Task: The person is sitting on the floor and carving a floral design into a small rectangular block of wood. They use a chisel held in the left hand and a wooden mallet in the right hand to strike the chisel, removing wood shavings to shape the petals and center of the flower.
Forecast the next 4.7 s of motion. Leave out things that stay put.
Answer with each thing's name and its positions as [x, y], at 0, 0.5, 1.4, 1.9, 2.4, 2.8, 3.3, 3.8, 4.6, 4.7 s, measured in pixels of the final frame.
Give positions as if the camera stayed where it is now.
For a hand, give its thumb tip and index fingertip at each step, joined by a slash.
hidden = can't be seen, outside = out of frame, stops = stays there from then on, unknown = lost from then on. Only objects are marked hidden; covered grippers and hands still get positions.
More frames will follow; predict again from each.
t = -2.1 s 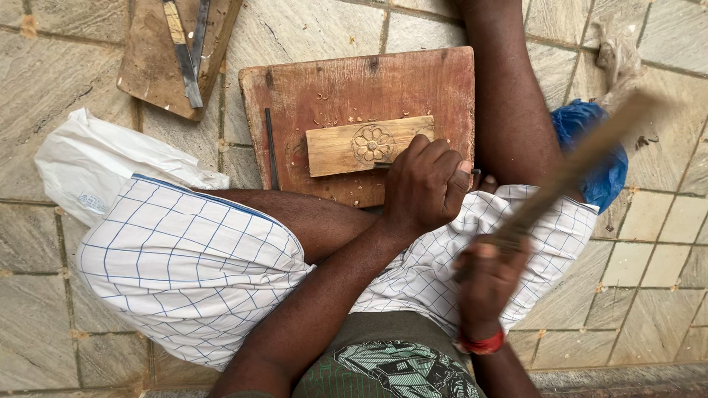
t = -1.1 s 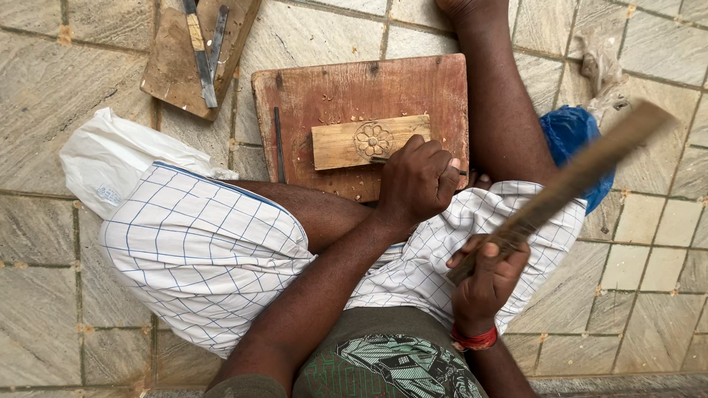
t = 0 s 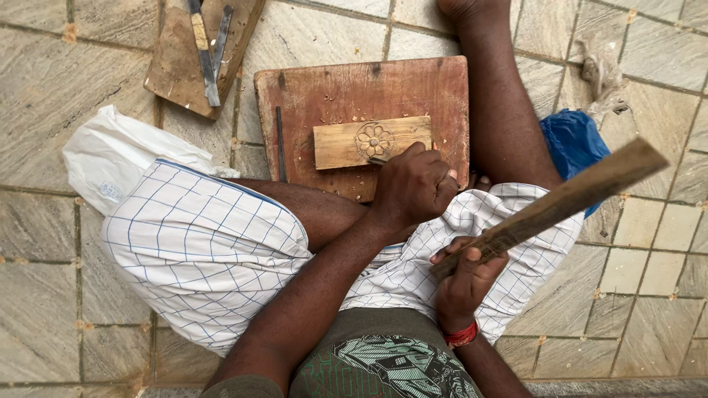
flat wooden mallet stick: [550, 210] [470, 180] [469, 190] [469, 247] [495, 194] [502, 259] [457, 202] [457, 209] [450, 229] [440, 221]
thin metal carving chisel: [407, 171] [401, 172] [406, 183] [401, 188] [399, 189] [397, 188] [392, 186] [391, 181] stops
left hand: [445, 178]/[434, 186] [441, 177]/[430, 185] [423, 210]/[437, 183] [407, 200]/[411, 190] [403, 199]/[407, 196] [402, 197]/[411, 187] [398, 195]/[417, 173] [395, 195]/[412, 176] [395, 195]/[406, 179] [393, 194]/[404, 182]
right hand: [475, 251]/[482, 238] [435, 241]/[434, 228] [426, 247]/[424, 238] [431, 259]/[412, 254] [444, 247]/[442, 236] [500, 197]/[512, 186] [482, 170]/[475, 152] [481, 175]/[473, 154] [461, 182]/[463, 174] [459, 185]/[461, 171]

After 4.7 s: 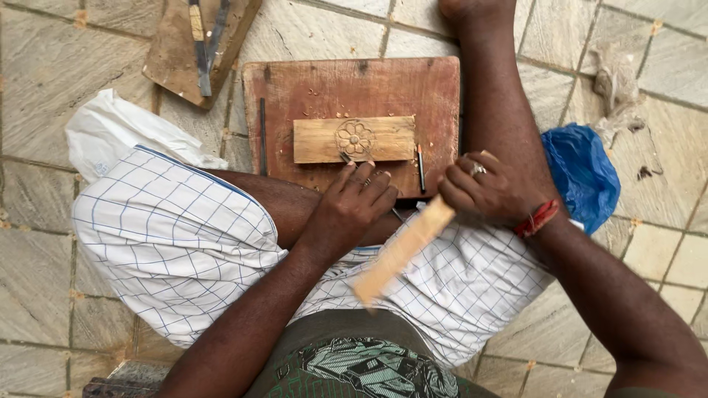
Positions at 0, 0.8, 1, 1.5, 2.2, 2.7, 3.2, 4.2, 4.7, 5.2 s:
flat wooden mallet stick: [424, 227] [423, 253] [408, 231] [410, 244] [418, 273] [412, 274] [403, 265] [494, 133] [502, 154] [401, 89]
thin metal carving chisel: [373, 187] [371, 190] [369, 189] [370, 190] [369, 190] [367, 189] [364, 191] [286, 99] [323, 97] [332, 99]
left hand: [380, 198]/[390, 187] [378, 200]/[382, 192] [377, 201]/[381, 193] [375, 201]/[382, 194] [373, 203]/[378, 196] [368, 202]/[374, 197] [362, 209]/[371, 200] [306, 97]/[299, 78] [339, 117]/[328, 94] [344, 123]/[337, 106]
right hand: [443, 192]/[445, 178] [442, 197]/[440, 188] [443, 198]/[439, 186] [442, 195]/[437, 182] [432, 210]/[431, 204] [431, 218]/[425, 207] [431, 219]/[423, 207] [502, 153]/[505, 159] [460, 217]/[502, 180] [424, 166]/[438, 101]

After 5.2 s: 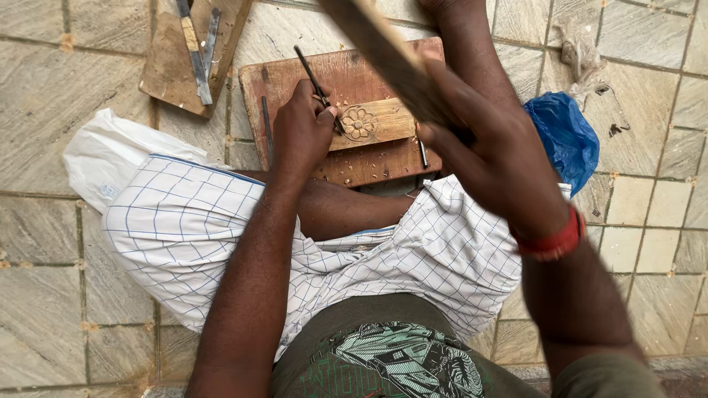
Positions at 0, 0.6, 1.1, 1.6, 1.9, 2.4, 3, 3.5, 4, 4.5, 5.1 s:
flat wooden mallet stick: [396, 64] [351, 21] [351, 23] [333, 37] [339, 35] [353, 29] [322, 29] [422, 78] [438, 156] [436, 160] [498, 147]
thin metal carving chisel: [319, 90] [323, 89] [323, 91] [324, 95] [325, 96] [323, 98] [318, 101] [295, 101] [301, 102] [320, 104] [322, 104]
left hand: [333, 111]/[324, 95] [332, 113]/[325, 102] [334, 114]/[325, 103] [336, 115]/[328, 106] [335, 118]/[327, 109] [328, 122]/[325, 115] [330, 120]/[322, 114] [317, 109]/[308, 103] [315, 118]/[309, 109] [338, 117]/[329, 110] [341, 116]/[335, 110]
right hand: [424, 136]/[433, 70] [370, 52]/[353, 23] [361, 57]/[348, 24] [376, 60]/[350, 39] [378, 63]/[352, 38] [370, 60]/[340, 19] [345, 71]/[313, 10] [428, 141]/[457, 91] [451, 217]/[461, 185] [453, 222]/[458, 198] [486, 212]/[512, 180]

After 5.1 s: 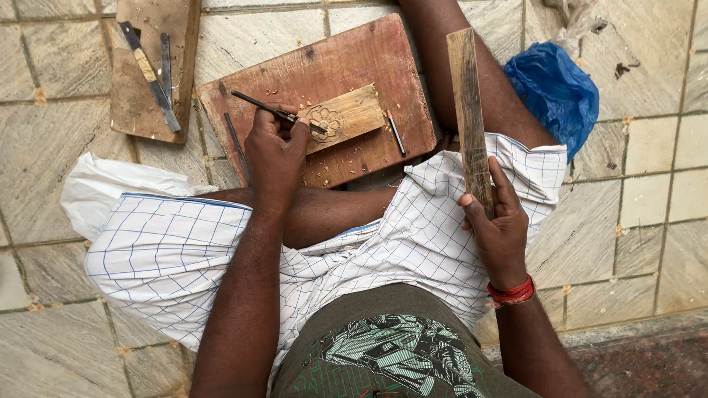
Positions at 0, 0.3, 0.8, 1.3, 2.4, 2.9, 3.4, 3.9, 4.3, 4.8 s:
flat wooden mallet stick: [470, 127] [468, 126] [464, 126] [453, 125] [452, 115] [339, 154] [374, 138] [366, 176] [380, 169] [387, 168]
thin metal carving chisel: [279, 112] [304, 107] [278, 86] [253, 64] [168, 52] [167, 65] [164, 72] [165, 82] stops
wood block with carved flower: [326, 123] [326, 123] [329, 110] [268, 79] stops
left hand: [301, 121]/[294, 115] [302, 123]/[301, 121] [336, 138]/[311, 90] [287, 107]/[244, 54] [199, 45]/[197, 38] [189, 48]/[194, 51] [180, 51]/[186, 55] [179, 53]/[185, 66] [175, 55]/[181, 65] [178, 54]/[184, 58]
right hand: [464, 199]/[491, 160] [461, 197]/[490, 157] [458, 198]/[486, 158] [448, 196]/[477, 157] [443, 213]/[470, 181] [382, 212]/[371, 181] [400, 216]/[402, 196] [416, 221]/[405, 202] [421, 218]/[415, 198] [434, 219]/[425, 197]

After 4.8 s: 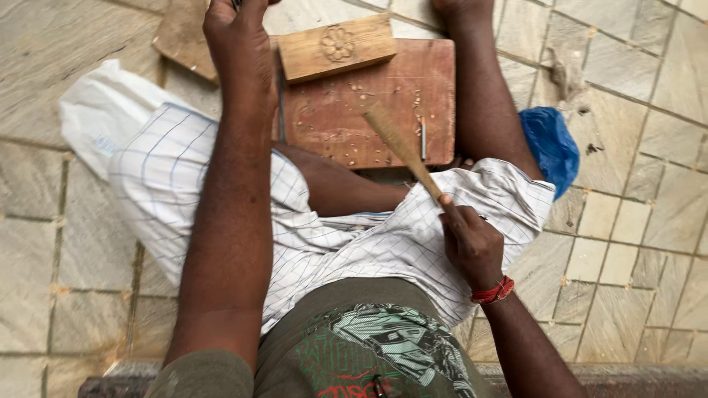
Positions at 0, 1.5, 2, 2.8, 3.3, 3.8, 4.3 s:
flat wooden mallet stick: [412, 161] [629, 347] [629, 292] [635, 172] [620, 158] [406, 164] [392, 185]
thin metal carving chisel: [236, 4] [333, 128] [329, 116] [414, 85] [400, 50] [341, 22] outside
wood block with carved flower: [336, 48] [364, 144] [338, 111] [417, 97] [415, 61] [291, 2] [310, 9]
left hand: outside [340, 144]/[333, 106] [346, 146]/[328, 76] [415, 131]/[413, 75] [410, 94]/[403, 42] outside [327, 1]/outside
right hand: [443, 220]/[445, 195] [598, 337]/[640, 346] [602, 301]/[647, 294] [578, 218]/[615, 214] [562, 218]/[594, 207] [456, 201]/[426, 180] [443, 212]/[423, 199]

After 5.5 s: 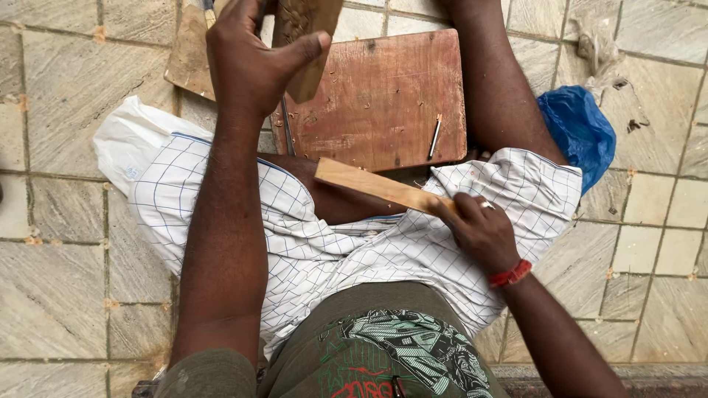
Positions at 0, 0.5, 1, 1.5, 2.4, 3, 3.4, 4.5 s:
flat wooden mallet stick: [393, 192] [391, 194] [553, 123] [587, 116] [565, 119] [541, 128] [463, 117] [454, 149]
thin metal carving chisel: hidden hidden hidden [396, 79] [391, 92] [379, 89] [380, 92] [329, 82]
wood block with carved flower: [305, 35] [305, 39] [377, 72] [400, 96] [388, 108] [380, 108] [382, 109] [381, 95]
left hand: [325, 37]/outside [320, 39]/outside [383, 105]/[364, 48] [400, 130]/[391, 75] [385, 133]/[383, 83] [377, 136]/[373, 85] [377, 134]/[375, 86] [344, 114]/[324, 105]
right hand: [456, 211]/[433, 197] [443, 207]/[433, 187] [516, 189]/[510, 190] [534, 181]/[541, 168] [524, 186]/[538, 167] [513, 188]/[547, 162] [461, 188]/[475, 160] [470, 227]/[481, 200]

